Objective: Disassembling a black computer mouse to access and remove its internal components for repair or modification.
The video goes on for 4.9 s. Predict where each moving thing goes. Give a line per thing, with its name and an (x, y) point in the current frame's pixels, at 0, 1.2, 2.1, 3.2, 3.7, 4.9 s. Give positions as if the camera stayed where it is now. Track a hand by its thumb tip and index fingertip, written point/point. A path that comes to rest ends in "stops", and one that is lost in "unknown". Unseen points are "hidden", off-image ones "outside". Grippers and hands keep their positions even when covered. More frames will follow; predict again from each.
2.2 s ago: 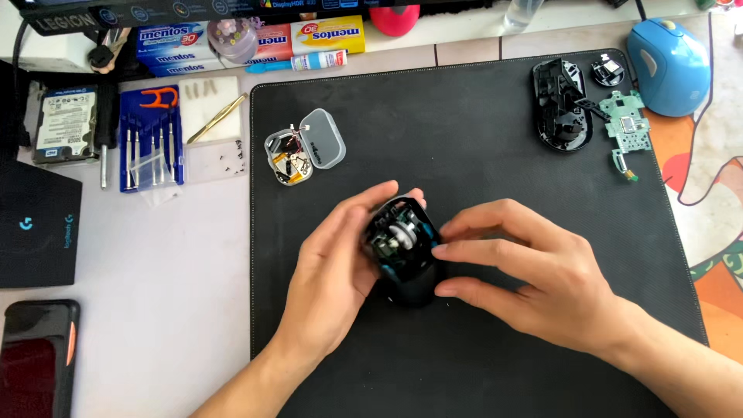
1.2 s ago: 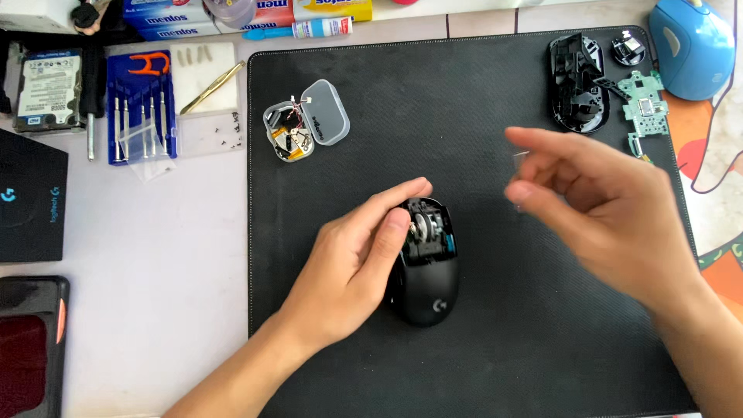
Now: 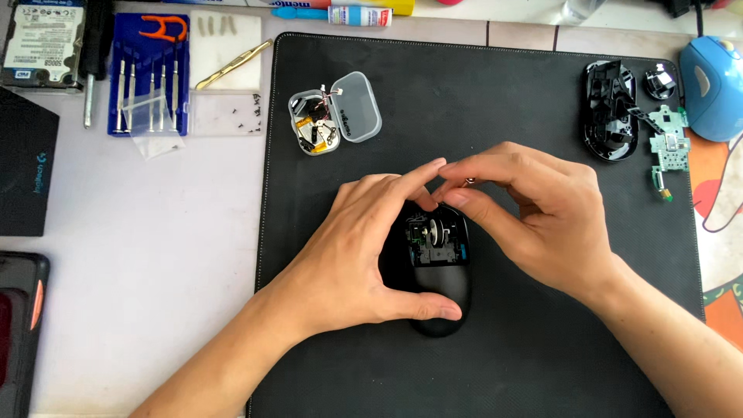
small silver precision screwdriver: (462, 186) (439, 206) (442, 205) (513, 146) (530, 135) (522, 131)
left hand: (455, 318)/(445, 164) (455, 319)/(440, 158) (457, 321)/(440, 158) (444, 217)/(451, 209) (440, 213)/(435, 213) (213, 106)/(214, 103)
right hand: (450, 192)/(447, 175) (457, 188)/(443, 173) (447, 193)/(441, 172) (521, 137)/(527, 102) (534, 129)/(538, 99) (525, 126)/(528, 97)

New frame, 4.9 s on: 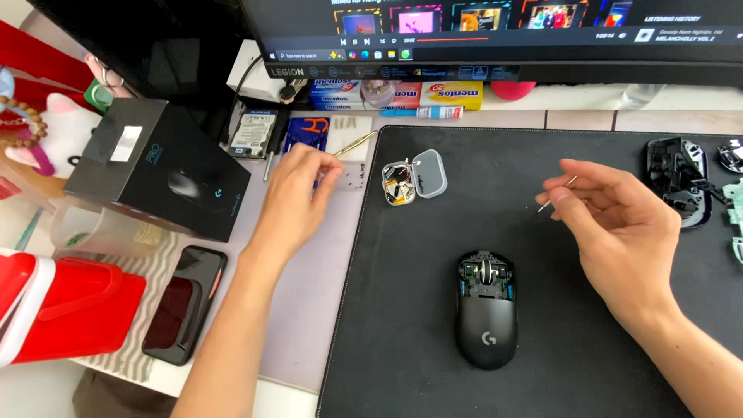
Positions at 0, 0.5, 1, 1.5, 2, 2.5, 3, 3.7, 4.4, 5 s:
black mouse outer shell: (486, 318) (486, 318) (488, 315) (487, 287) (482, 279) (476, 272) (477, 268) (540, 263) (492, 233) (499, 237)
mouse inner frame with scroll wheel: (486, 280) (486, 280) (488, 278) (486, 256) (481, 255) (479, 256) (479, 267) (515, 263) (474, 235) (494, 234)
small silver precision screwdriver: (556, 194) (559, 193) (562, 198) (539, 240) (535, 240) (531, 240) (547, 251) hidden hidden hidden
blue plastic side button piece: (462, 288) (462, 288) (464, 287) (461, 267) hidden hidden hidden (520, 253) (476, 220) (513, 224)
blue plastic side button piece: (511, 291) (511, 291) (513, 292) (509, 265) (505, 263) hidden hidden (505, 245) (453, 236) (466, 219)
left hand: (336, 171)/(337, 169) (390, 209)/(385, 184) (495, 364)/(500, 225) (489, 332)/(477, 209) (477, 312)/(467, 208) (442, 248)/(449, 213) (439, 267)/(435, 234) (471, 338)/(487, 271) (470, 295)/(474, 283) (465, 294)/(457, 287)
right hand: (558, 190)/(560, 168) (555, 188)/(570, 155) (556, 189)/(567, 178) (535, 241)/(537, 225) (532, 216)/(511, 202) (495, 262)/(493, 237) (496, 269)/(497, 234) (533, 241)/(496, 231) (503, 236)/(484, 254) (531, 247)/(488, 228)

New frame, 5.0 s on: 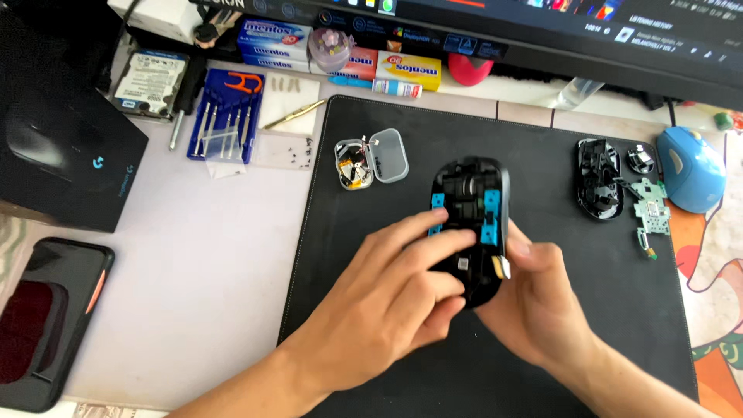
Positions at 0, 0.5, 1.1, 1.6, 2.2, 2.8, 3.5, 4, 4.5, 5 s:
black mouse outer shell: (474, 230) (492, 254) (492, 265) (515, 212) (551, 214) (564, 228) (530, 229) (535, 222) (565, 197) (571, 194)
mouse inner frame with scroll wheel: (467, 226) (490, 249) (488, 263) (448, 230) (455, 245) (453, 249) (458, 250) (454, 247) (452, 263) (474, 304)
small silver precision screwdriver: hidden hidden hidden hidden hidden (550, 208) hidden hidden hidden (526, 241)
blue plastic side button piece: (491, 217) (525, 258) (523, 261) (462, 195) (472, 216) (468, 220) (468, 219) (464, 217) (469, 234) (497, 283)
blue plastic side button piece: (438, 209) (458, 236) (453, 243) (448, 260) (460, 277) (457, 286) (461, 285) (456, 281) (450, 299) (458, 334)
left hand: (457, 296)/(450, 289) (478, 340)/(481, 327) (483, 352)/(482, 337) (393, 247)/(402, 241) (382, 238)/(399, 231) (381, 233)/(400, 235) (384, 231)/(408, 231) (382, 230)/(407, 228) (382, 236)/(402, 236) (420, 263)/(435, 269)
right hand: (512, 242)/(464, 220) (506, 240)/(449, 243) (542, 257)/(493, 183) (523, 199)/(499, 166) (557, 192)/(559, 217) (583, 174)/(514, 194) (551, 198)/(509, 187) (543, 206)/(543, 226) (570, 204)/(555, 171) (520, 293)/(486, 270)

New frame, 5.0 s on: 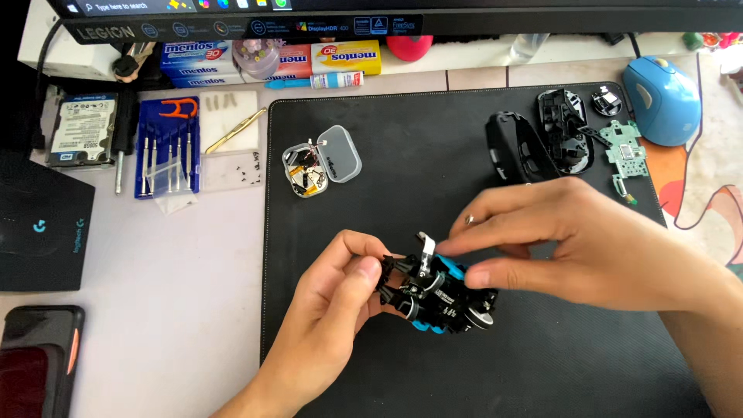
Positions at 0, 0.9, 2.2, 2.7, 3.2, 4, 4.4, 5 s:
mouse inner frame with scroll wheel: (437, 293) (408, 293) (408, 293) (422, 300) (420, 278) (395, 223) (394, 233) (384, 241)
small silver precision screwdriver: (470, 221) (475, 205) (470, 201) hidden hidden (474, 261) hidden hidden
blue plastic side button piece: (453, 268) (450, 247) (425, 248) (522, 143) (515, 112) stops
blue plastic side button piece: (427, 326) (384, 311) (384, 311) (392, 311) (430, 303) (475, 313) (472, 310) (563, 92)
left hand: (373, 262)/(391, 265) (364, 249)/(369, 254) (317, 167)/(324, 158) (355, 317)/(439, 264) (410, 311)/(424, 246) (371, 229)/(385, 213) (361, 219)/(408, 243) (346, 228)/(394, 229)
right hand: (470, 278)/(437, 258) (458, 233)/(442, 250) (447, 246)/(429, 239) (555, 135)/(549, 142) (565, 90)/(555, 81) (470, 326)/(457, 296) (474, 327)/(475, 311) (579, 89)/(584, 96)

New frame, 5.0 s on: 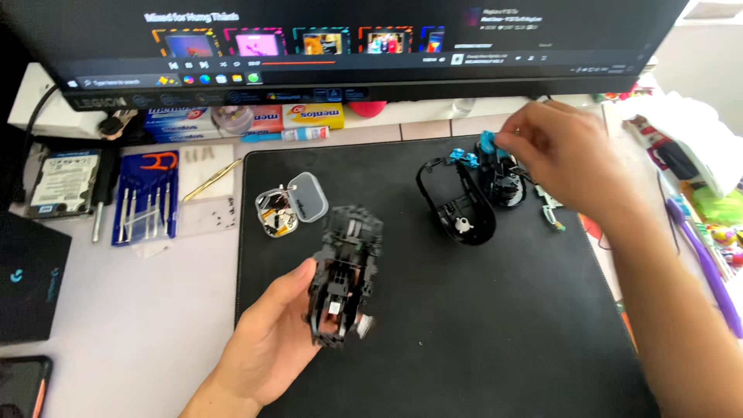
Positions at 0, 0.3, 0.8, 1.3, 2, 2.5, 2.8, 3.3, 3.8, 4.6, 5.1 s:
black mouse outer shell: (457, 203) (457, 203) (457, 203) (427, 211) (525, 269) (507, 272) (493, 252) stops
mouse inner frame with scroll wheel: (345, 275) (344, 278) (349, 284) (353, 292) (334, 305) (356, 306) (353, 303) (364, 298) (349, 273) (360, 273) (356, 279)
small silver precision screwdriver: hidden hidden (489, 136) hidden hidden hidden hidden (448, 224) (442, 238) (408, 291) (393, 294)
blue plastic side button piece: (490, 144) (468, 174) (467, 169) (470, 162) stops
left hand: (311, 265)/(356, 265) (313, 269)/(357, 266) (320, 274)/(361, 263) (341, 295)/(355, 265) (353, 276)/(358, 274) (321, 269)/(381, 247) (321, 269)/(377, 247) (354, 280)/(375, 273) (341, 277)/(332, 238) (388, 328)/(354, 232) (387, 331)/(352, 234)
right hand: (500, 142)/(506, 147) (471, 167)/(470, 165) (468, 164)/(464, 153) (423, 248)/(429, 177) (538, 251)/(537, 222) (514, 297)/(525, 228) (516, 298)/(512, 242) (433, 229)/(409, 240) (429, 234)/(448, 209) (395, 300)/(419, 285) (380, 303)/(404, 291)

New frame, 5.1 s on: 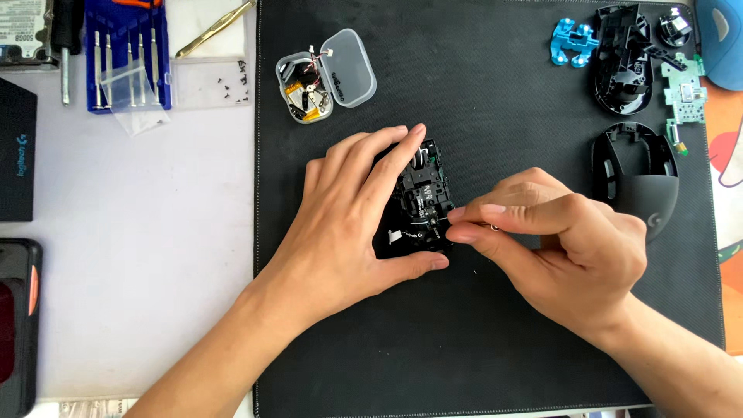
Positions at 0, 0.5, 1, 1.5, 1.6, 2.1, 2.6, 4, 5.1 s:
small silver precision screwdriver: (474, 223) (466, 224) hidden hidden hidden (495, 196) hidden hidden (449, 224)
left hand: (447, 263)/(420, 132) (447, 263)/(421, 131) (447, 264)/(418, 130) (448, 265)/(414, 128) (448, 265)/(415, 127) (448, 270)/(420, 129) (453, 265)/(437, 174) (453, 255)/(440, 220) (411, 264)/(387, 221)
right hand: (451, 231)/(494, 221) (453, 228)/(488, 222) (457, 221)/(476, 222) (454, 219)/(445, 190) (459, 205)/(458, 182) (494, 194)/(508, 150) (477, 209)/(469, 186) (483, 212)/(462, 203) (470, 215)/(468, 209)

